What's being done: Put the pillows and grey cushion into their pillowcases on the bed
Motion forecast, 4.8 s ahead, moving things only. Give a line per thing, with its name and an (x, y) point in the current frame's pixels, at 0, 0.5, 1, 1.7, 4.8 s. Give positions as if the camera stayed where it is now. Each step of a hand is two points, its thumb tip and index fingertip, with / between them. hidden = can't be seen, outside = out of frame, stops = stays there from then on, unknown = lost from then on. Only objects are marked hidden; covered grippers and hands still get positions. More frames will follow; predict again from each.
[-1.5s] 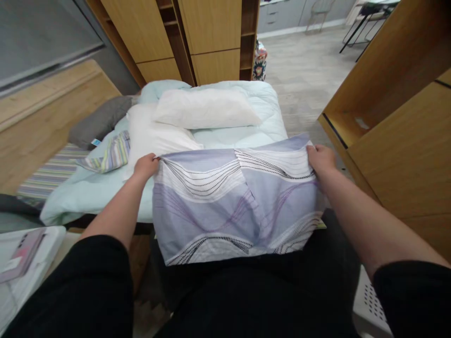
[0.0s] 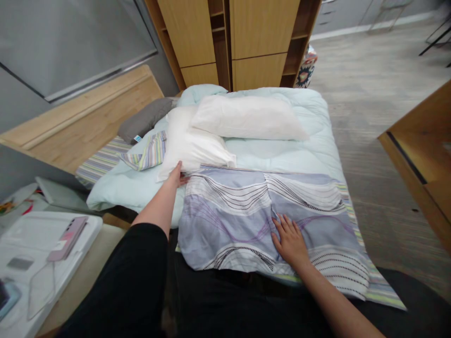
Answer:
white pillow: (190, 148) hidden hidden (239, 235) (216, 258)
white pillowcase: (190, 148) hidden hidden (239, 235) (216, 258)

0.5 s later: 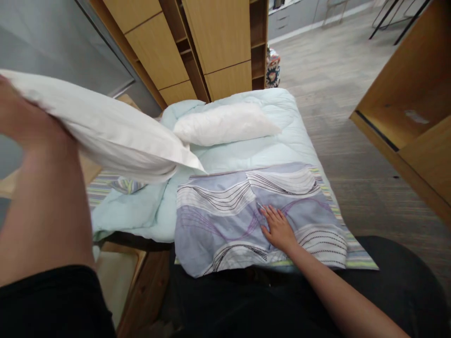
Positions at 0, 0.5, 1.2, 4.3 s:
white pillow: hidden hidden (213, 232) (201, 259)
white pillowcase: hidden hidden (213, 232) (201, 259)

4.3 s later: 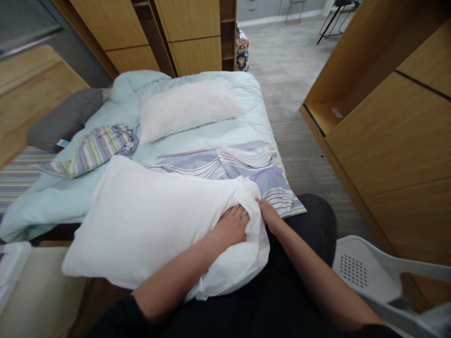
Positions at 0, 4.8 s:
white pillowcase: (169, 225) (200, 196)
left hand: (247, 234)/(250, 214) (260, 196)/(265, 202)

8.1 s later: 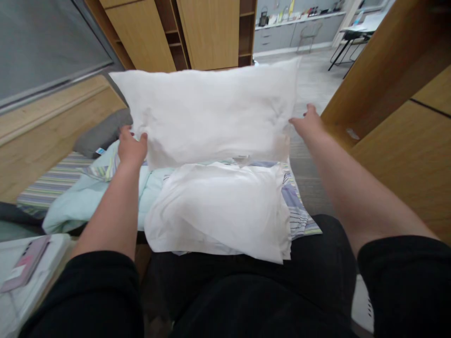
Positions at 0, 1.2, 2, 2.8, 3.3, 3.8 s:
grey cushion: (101, 134) (101, 134) (101, 134) (101, 134) (107, 136) (115, 138)
white pillow: (211, 115) (189, 131) stops
white pillowcase: (220, 211) (229, 212) (243, 225) stops
left hand: (147, 131)/(131, 128) (202, 215)/(201, 212) (153, 169)/(143, 165) (105, 147)/(111, 155) unknown
right hand: (285, 114)/(301, 103) (269, 192)/(269, 184) (173, 145)/(168, 141) (174, 154)/(172, 153) stops

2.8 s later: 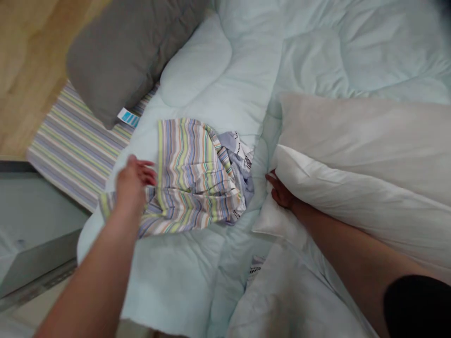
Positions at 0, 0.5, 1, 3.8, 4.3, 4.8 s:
grey cushion: (130, 52) (151, 110) (187, 213) outside (249, 310) (197, 241)
white pillowcase: (296, 300) (296, 300) (296, 300) (296, 300) (301, 287) (283, 272)
right hand: (272, 192)/(265, 178) (273, 190)/(267, 177) (272, 189)/(268, 176) outside outside outside

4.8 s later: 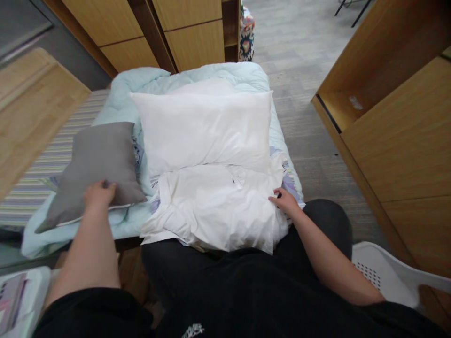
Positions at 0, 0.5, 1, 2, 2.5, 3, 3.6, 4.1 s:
white pillow: (206, 129) (206, 129) (206, 129) (206, 129) (200, 123) (224, 212) (271, 209) (340, 267)
white pillowcase: (218, 207) (224, 204) (211, 205) (219, 201) (225, 196) (276, 162) stops
left hand: (118, 187)/(107, 183) (188, 200)/(179, 194) (141, 209)/(141, 204) (179, 193)/(181, 191) (195, 134)/(197, 142) unknown
right hand: (269, 197)/(272, 194) (275, 174)/(279, 178) (280, 200)/(281, 198) (249, 225)/(242, 216) (291, 225)/(285, 220) (312, 184)/(311, 176) (339, 204)/(353, 177) unknown

